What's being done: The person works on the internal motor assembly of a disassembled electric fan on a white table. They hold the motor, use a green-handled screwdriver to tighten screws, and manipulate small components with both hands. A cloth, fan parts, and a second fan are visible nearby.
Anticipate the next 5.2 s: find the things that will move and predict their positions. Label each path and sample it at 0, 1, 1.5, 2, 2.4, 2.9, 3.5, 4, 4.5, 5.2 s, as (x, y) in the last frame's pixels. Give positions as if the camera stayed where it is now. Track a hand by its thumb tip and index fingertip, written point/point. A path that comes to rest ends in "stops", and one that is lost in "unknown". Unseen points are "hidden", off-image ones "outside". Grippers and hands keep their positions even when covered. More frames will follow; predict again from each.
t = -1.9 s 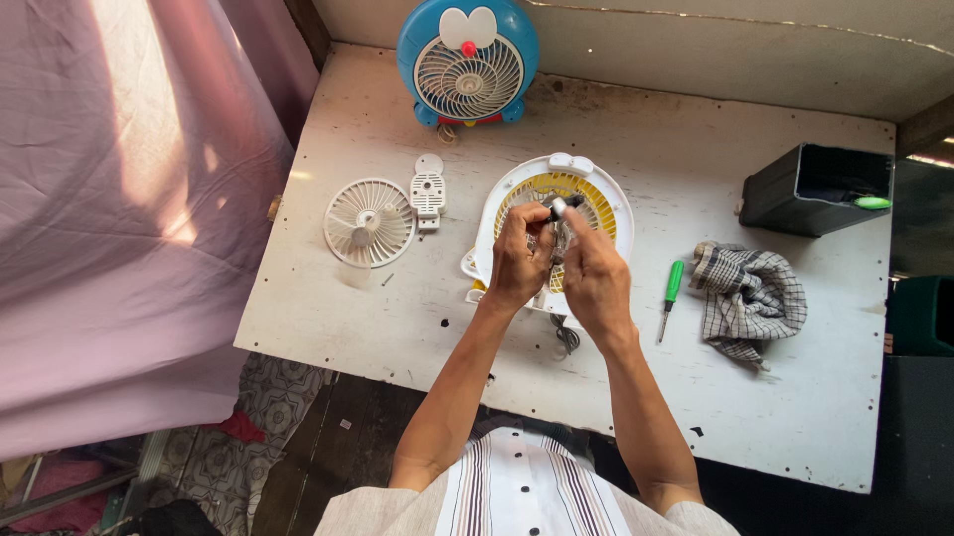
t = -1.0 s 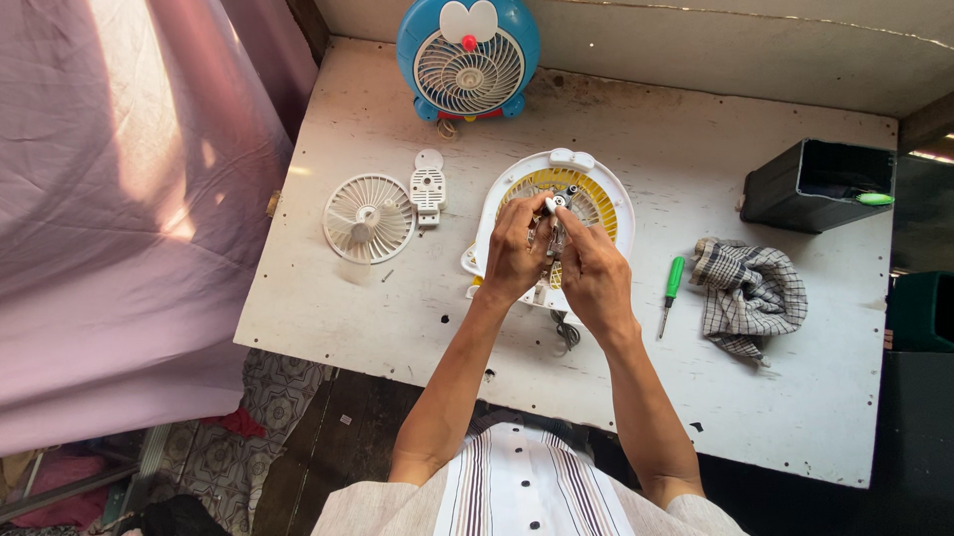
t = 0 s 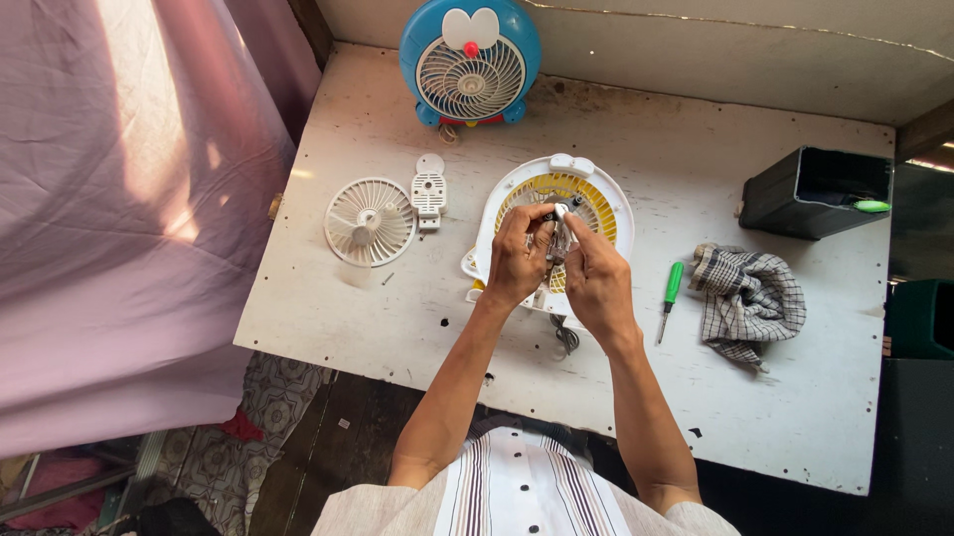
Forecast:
toothbrush with white head: (571, 234) (584, 228) (589, 225) (581, 230) (583, 227) (575, 230) (570, 231) (567, 232) (564, 233) (561, 238)
right hand: (573, 243)/(570, 212) (586, 237)/(586, 206) (592, 231)/(593, 201) (583, 237)/(582, 206) (587, 239)/(587, 207) (579, 243)/(575, 212) (572, 239)/(570, 210) (565, 242)/(564, 211) (566, 247)/(563, 211) (561, 252)/(559, 219)

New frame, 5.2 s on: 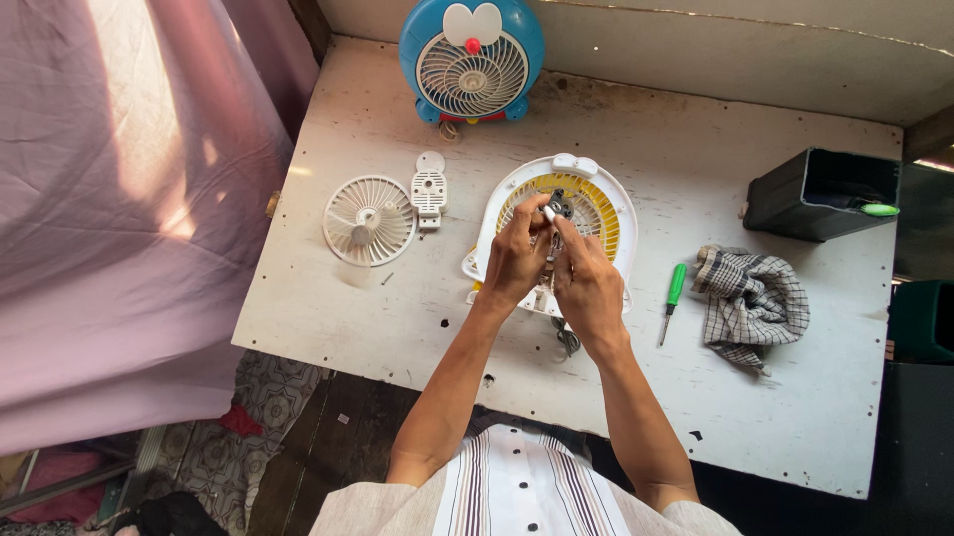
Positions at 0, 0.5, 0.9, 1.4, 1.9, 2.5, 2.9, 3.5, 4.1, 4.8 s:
toothbrush with white head: (562, 237) (565, 241) (569, 239) (563, 234) (561, 233) (568, 233) (588, 227) (567, 230) (560, 235) (561, 235)
left hand: (549, 227)/(542, 195) (549, 224)/(540, 195) (547, 222)/(540, 195) (548, 224)/(541, 197) (550, 224)/(544, 194) (550, 221)/(550, 196) (539, 217)/(546, 205) (537, 216)/(545, 210) (533, 211)/(547, 208) (529, 213)/(544, 200)
right hand: (561, 251)/(560, 218) (567, 252)/(565, 218) (570, 253)/(571, 218) (562, 246)/(560, 213) (557, 245)/(558, 210) (566, 243)/(567, 213) (584, 236)/(590, 205) (565, 241)/(569, 210) (559, 245)/(560, 214) (560, 241)/(559, 214)

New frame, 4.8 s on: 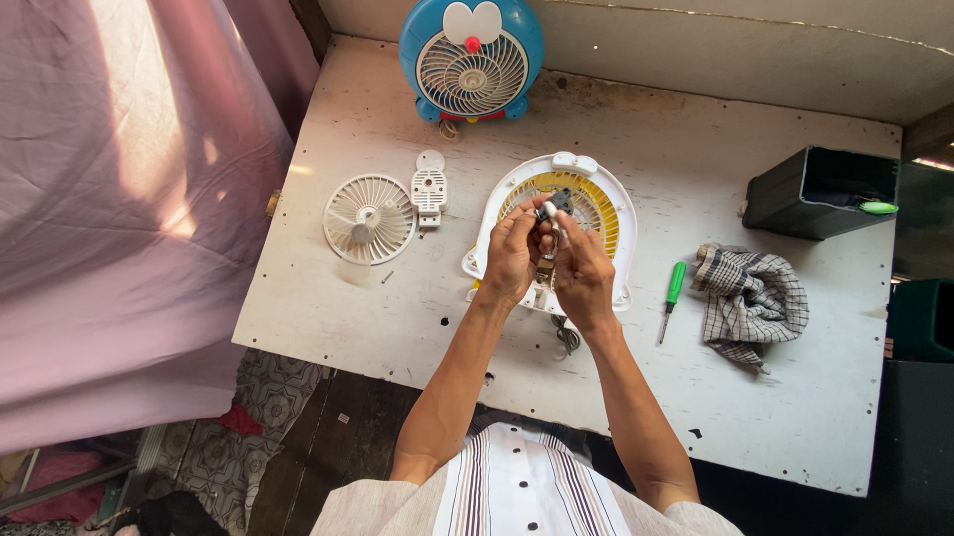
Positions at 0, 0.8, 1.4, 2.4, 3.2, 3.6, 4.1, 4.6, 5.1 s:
small dark metal motor bracket: (553, 204) (552, 213) (560, 210) (550, 217) (555, 213) (557, 217) (567, 203) (583, 207) (610, 213)
toothbrush with white head: (563, 234) (576, 228) (584, 228) (571, 237) (578, 228) (573, 238) (581, 240) (592, 245) (622, 250)
left hand: (531, 211)/(547, 199) (535, 213)/(551, 205) (545, 217)/(550, 204) (558, 231)/(549, 207) (556, 233)/(544, 199) (555, 215)/(560, 205) (556, 220)/(558, 210) (575, 219)/(578, 207) (599, 220)/(602, 221)
right hand: (563, 240)/(562, 213) (576, 233)/(579, 204) (582, 237)/(585, 207) (573, 243)/(569, 214) (578, 238)/(579, 208) (571, 245)/(574, 217) (578, 253)/(582, 222) (590, 256)/(597, 224) (615, 260)/(627, 230)

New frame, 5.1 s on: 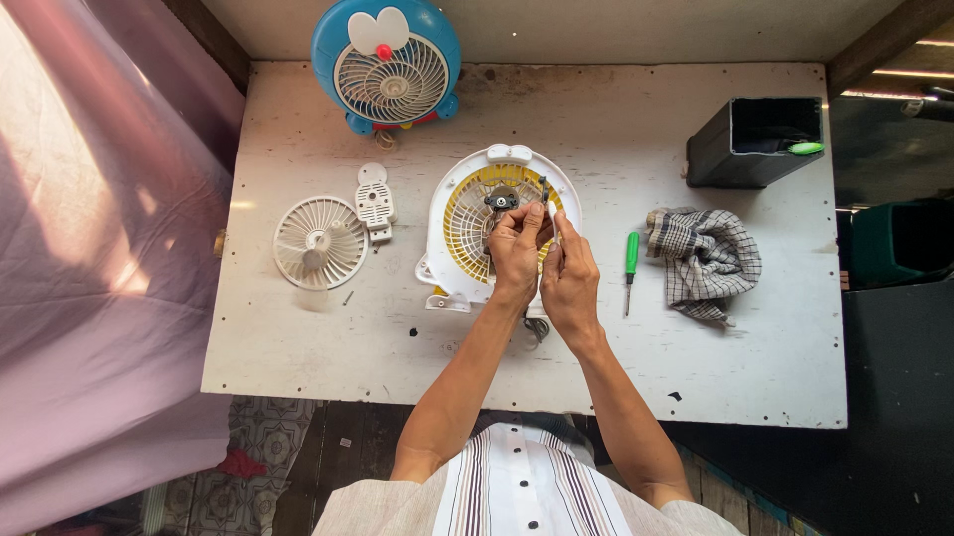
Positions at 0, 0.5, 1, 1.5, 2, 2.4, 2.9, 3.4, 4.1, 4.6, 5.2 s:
small dark metal motor bracket: (544, 198) (566, 207) (605, 195) (643, 194) (646, 198) (647, 192) (637, 186) (613, 191) (589, 213) (579, 211) (578, 213)
toothbrush with white head: (560, 232) (580, 233) (612, 234) (621, 249) (599, 271) stops
checkered cloth: (705, 261) (705, 261) (705, 261) (705, 261) (705, 261) (709, 247) (687, 257) (674, 256) (669, 264) stops
left hand: (534, 207)/(539, 207) (560, 205)/(565, 211) (608, 213)/(603, 201) (636, 211)/(634, 204) (641, 208)/(638, 205) (642, 205)/(639, 200) (631, 204)/(629, 182) (597, 212)/(600, 195) (574, 219)/(582, 207) (566, 214)/(571, 205) (565, 225)/(570, 203)
right hand: (554, 244)/(560, 212) (582, 241)/(588, 210) (625, 232)/(628, 218) (628, 230)/(637, 215) (664, 218)/(687, 206) (694, 203)/(701, 199) (661, 188)/(669, 185) (623, 195)/(623, 192) (602, 184)/(587, 194) (588, 189)/(580, 196) (585, 191)/(582, 193)

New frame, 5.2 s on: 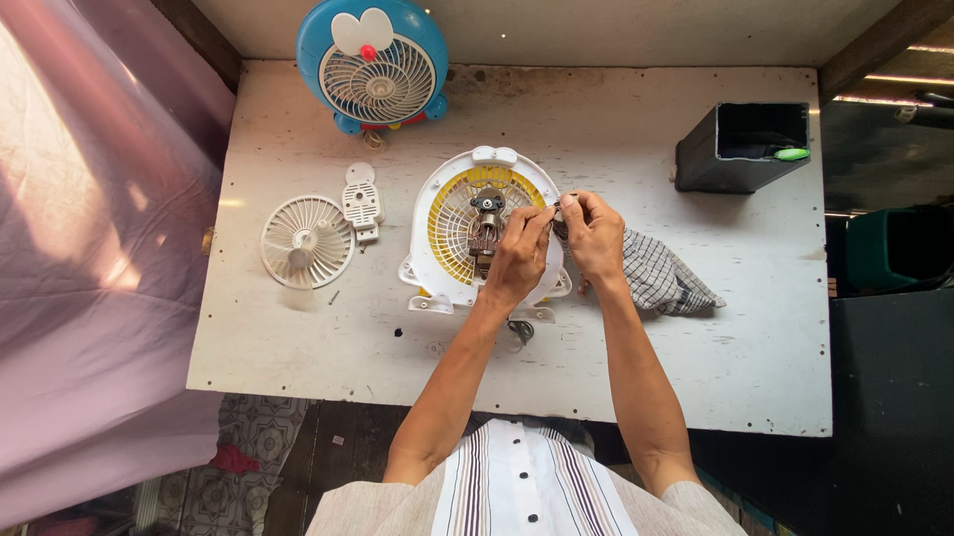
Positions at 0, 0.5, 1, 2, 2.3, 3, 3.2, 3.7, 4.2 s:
right hand: (566, 196)/(563, 198) (557, 200)/(557, 199) (555, 203)/(553, 190) (566, 192)/(560, 204) (563, 200)/(557, 196) (563, 203)/(569, 190) (569, 190)/(567, 198) (560, 209)/(562, 192) (553, 222)/(549, 206)

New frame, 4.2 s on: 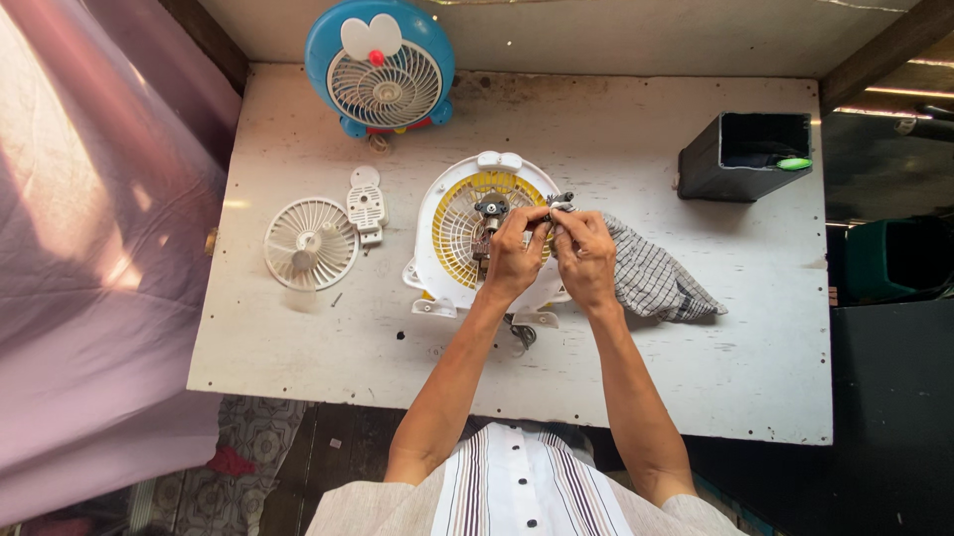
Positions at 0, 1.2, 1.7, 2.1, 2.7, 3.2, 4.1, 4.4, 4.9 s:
small dark metal motor bracket: (558, 205) (549, 201) (544, 200) (536, 206) (537, 193) (531, 199) (535, 211) stops
left hand: (546, 224)/(545, 210) (536, 218)/(533, 203) (531, 219)/(529, 207) (535, 219)/(528, 207) (531, 211)/(537, 208) (529, 215)/(535, 215) (531, 223)/(535, 220) (536, 233)/(538, 232) (532, 229)/(533, 225)
right hand: (556, 223)/(551, 207) (543, 218)/(540, 194) (538, 221)/(536, 193) (538, 220)/(541, 190) (542, 220)/(544, 192) (536, 220)/(539, 195) (544, 209)/(545, 194) (548, 198)/(547, 197) (543, 206)/(544, 196)

